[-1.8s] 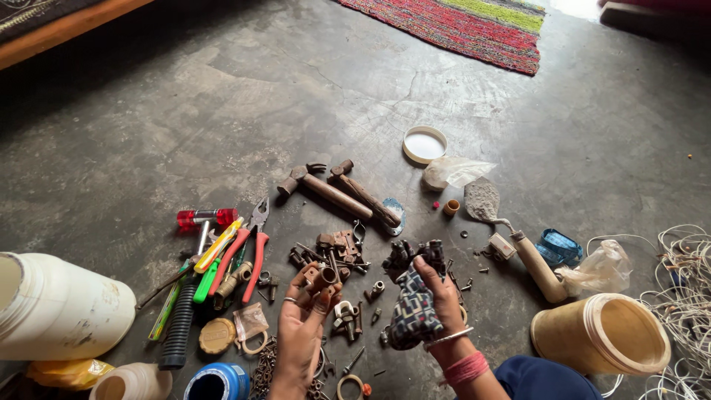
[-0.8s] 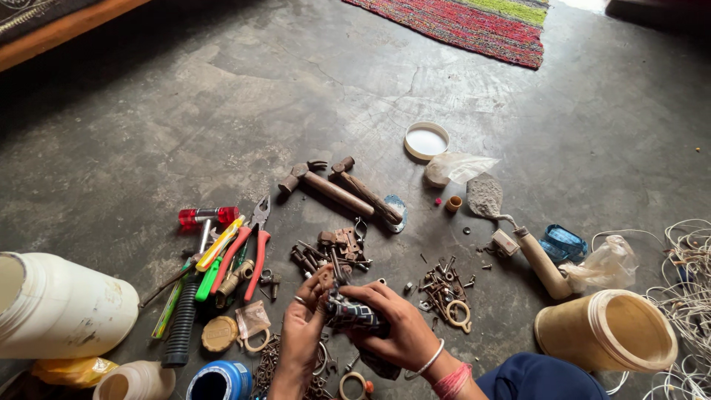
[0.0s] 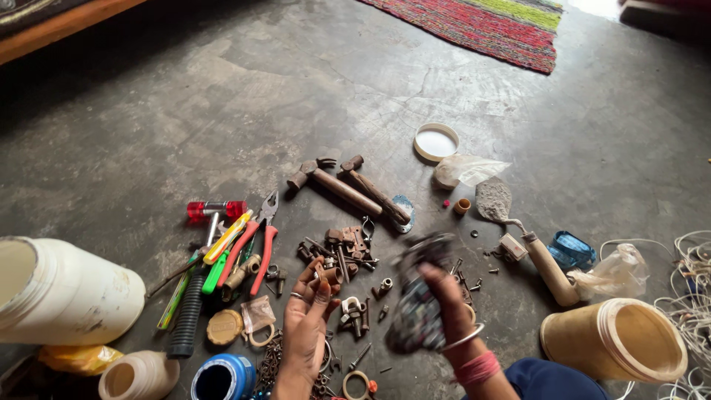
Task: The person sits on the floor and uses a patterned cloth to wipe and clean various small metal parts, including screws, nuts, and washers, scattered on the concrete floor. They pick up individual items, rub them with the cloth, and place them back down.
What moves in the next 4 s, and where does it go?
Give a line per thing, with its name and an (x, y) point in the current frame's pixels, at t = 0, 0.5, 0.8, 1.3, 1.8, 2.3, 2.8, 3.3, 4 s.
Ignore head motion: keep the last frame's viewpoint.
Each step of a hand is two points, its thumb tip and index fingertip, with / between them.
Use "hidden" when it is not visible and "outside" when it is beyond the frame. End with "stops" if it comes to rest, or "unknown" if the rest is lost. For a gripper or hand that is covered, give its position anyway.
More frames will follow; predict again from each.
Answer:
dark patterned cloth: (418, 298) (380, 317) (422, 295) (426, 326) (425, 324) (525, 304) (493, 308) (491, 306) (477, 296)
rusty metal bracket with socket: (325, 278) hidden hidden hidden (388, 311) stops
left hand: (326, 284)/(320, 263) (361, 302)/(357, 276) (365, 302)/(355, 267) (338, 293)/(339, 283) (336, 290)/(339, 282) stops
right hand: (419, 267)/(409, 262) (365, 310)/(370, 285) (412, 283)/(415, 257) (408, 312)/(418, 290) (409, 298)/(415, 288) (513, 268)/(523, 269) (482, 279)/(488, 257) (479, 276)/(487, 265) (471, 273)/(470, 258)

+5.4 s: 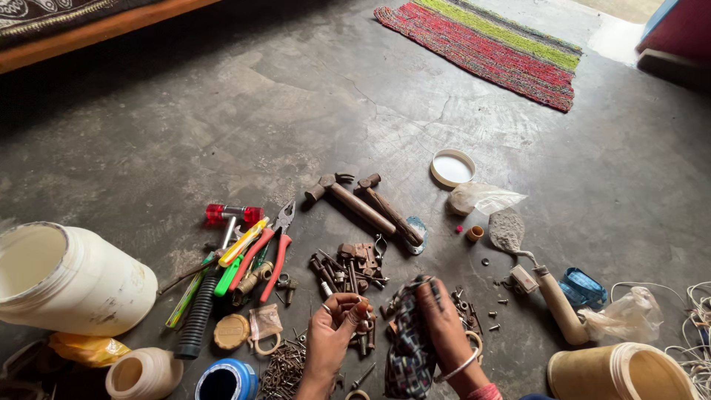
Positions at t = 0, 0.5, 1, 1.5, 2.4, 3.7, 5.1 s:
dark patterned cloth: (410, 339) (391, 337) (401, 327) (391, 339) (421, 319) (424, 314) (507, 343)
thin metal nail: hidden hidden (385, 311) (380, 307) (371, 299) (365, 297) hidden
left hand: (362, 304)/(365, 302) (368, 307)/(382, 321) (380, 319)/(385, 310) (370, 316)/(371, 316) (363, 303)/(360, 302) (355, 302)/(349, 299) (381, 321)/(387, 316)
right hand: (423, 286)/(410, 287) (374, 325)/(382, 306) (396, 307)/(396, 293) (370, 334)/(379, 306) (408, 300)/(419, 286) (412, 296)/(422, 282) (494, 325)/(496, 300)

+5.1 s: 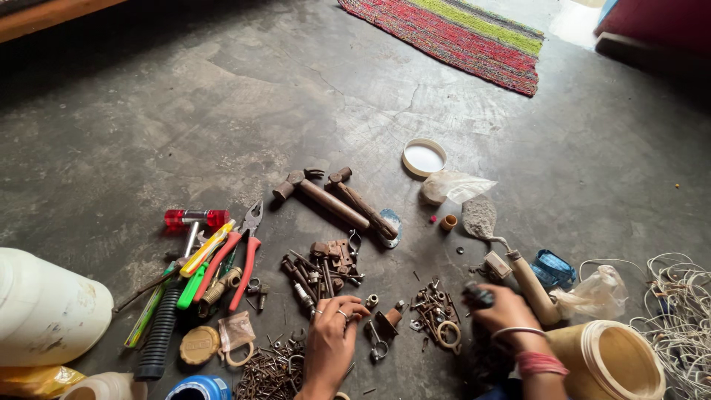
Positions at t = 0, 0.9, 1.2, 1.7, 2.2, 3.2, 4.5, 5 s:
dark patterned cloth: (482, 328) (462, 327) (456, 329) (388, 333) (355, 355) (401, 313) (491, 304) (488, 305)
left hand: (356, 318)/(362, 314) (349, 324)/(356, 316) (353, 318)/(355, 306) (320, 315)/(314, 299) (349, 321)/(338, 327) (334, 308)/(330, 310) (326, 316)/(326, 310) (338, 323)/(339, 307)
right hand: (469, 312)/(470, 286) (448, 305)/(460, 290) (441, 295)/(453, 284) (384, 297)/(385, 296) (354, 314)/(350, 317) (391, 281)/(397, 266) (477, 276)/(489, 265) (473, 275)/(491, 266)

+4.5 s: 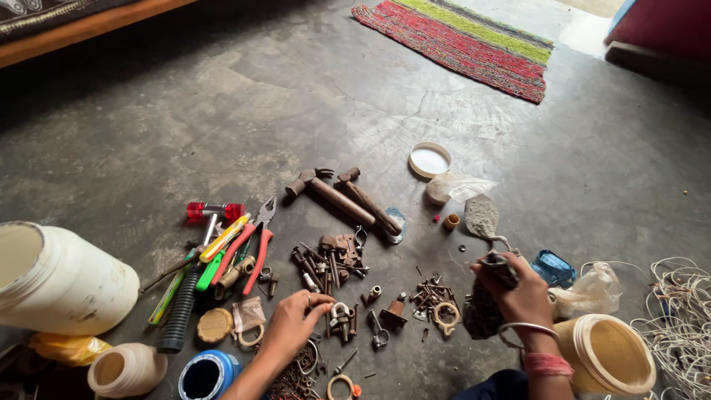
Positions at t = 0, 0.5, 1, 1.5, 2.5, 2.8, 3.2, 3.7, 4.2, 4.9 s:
dark patterned cloth: (488, 298) (486, 301) (471, 330) (468, 319) (341, 319) (369, 311) (390, 316) (458, 298) (514, 295) (477, 295)
beige ring with eyelet: (446, 316) (446, 316) (446, 316) hidden hidden hidden (352, 285) (442, 251) (492, 242) (489, 242)
left hand: (330, 306)/(330, 301) (341, 313)/(342, 298) (329, 294)/(336, 288) (329, 295)/(337, 289) (342, 321)/(348, 306) (347, 308)/(354, 294) (342, 287)/(353, 279) (335, 295)/(345, 288) (329, 289)/(336, 284) (329, 285)/(337, 281)
right hand: (475, 270)/(487, 260) (472, 271)/(490, 264) (455, 312)/(468, 302) (450, 291)/(459, 280) (335, 326)/(333, 301) (358, 292)/(365, 274) (370, 297)/(377, 275) (440, 268)/(457, 253) (517, 255)/(537, 255) (464, 266)/(495, 239)

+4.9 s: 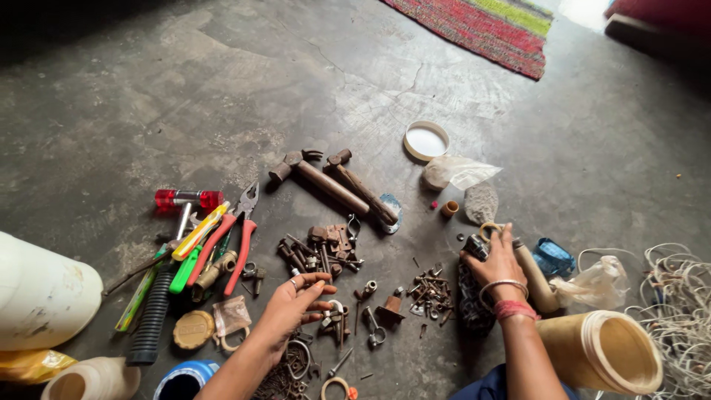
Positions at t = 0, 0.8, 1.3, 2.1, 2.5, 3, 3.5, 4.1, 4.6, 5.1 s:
dark patterned cloth: (474, 287) (411, 347) (398, 352) (456, 258) (436, 312) (372, 339) (379, 340) (389, 326) (349, 333) (359, 332)
beige ring with eyelet: (489, 232) (380, 270) (368, 304) stops
small tan pipe fitting: (449, 209) hidden hidden hidden hidden hidden (344, 309) (350, 295) hidden hidden
left hand: (320, 284)/(328, 278) (312, 282)/(320, 278) (310, 296)/(318, 288) (319, 287)/(328, 281) (334, 293)/(339, 283) (333, 288)/(351, 302) (335, 298)/(353, 297) (340, 299)/(351, 292) (336, 300)/(350, 300) (343, 303)/(352, 307)
right hand: (462, 257)/(494, 228) (394, 336)/(390, 283) (381, 354)/(375, 317) (449, 226)/(453, 207) (422, 284)/(413, 265) (361, 338)/(343, 317) (364, 331)/(346, 308) (378, 304)/(382, 267) (339, 349)/(351, 288) (347, 329)/(346, 290)

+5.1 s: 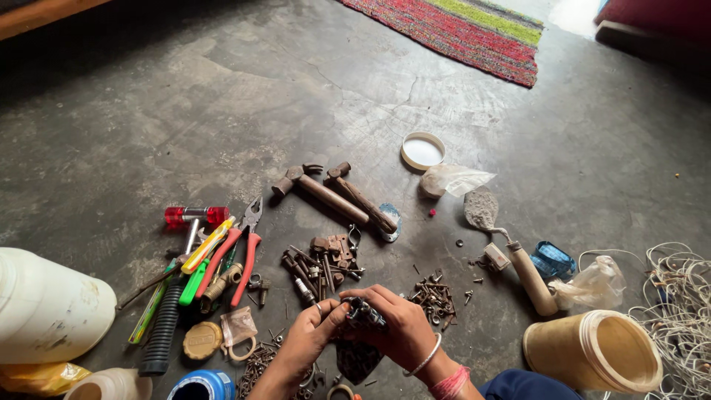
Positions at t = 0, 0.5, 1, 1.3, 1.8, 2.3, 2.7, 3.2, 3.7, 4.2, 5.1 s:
dark patterned cloth: (359, 336) (363, 339) (431, 286) (479, 286) (411, 301) (456, 267) (481, 295) (385, 327) (387, 320) (500, 284) (501, 278)
small tan pipe fitting: hidden hidden (331, 282) (347, 292) (347, 298) (323, 285) (325, 289) (348, 304) (340, 300) (358, 347) hidden
left hand: (345, 308)/(354, 313) (349, 308)/(359, 307) (328, 293)/(328, 287) (346, 302)/(345, 283) (344, 304)/(347, 288) (322, 293)/(317, 278) (320, 288)/(328, 281) (343, 298)/(360, 298) (340, 299)/(361, 293) (358, 364)/(359, 336) (413, 339)/(413, 313)
right hand: (348, 333)/(346, 295) (360, 317)/(352, 298) (439, 265)/(439, 254) (476, 264)/(483, 250) (397, 290)/(406, 263) (468, 265)/(470, 232) (490, 276)/(478, 271) (386, 337)/(388, 288) (386, 335)/(373, 279) (499, 278)/(505, 242) (482, 272)/(495, 259)

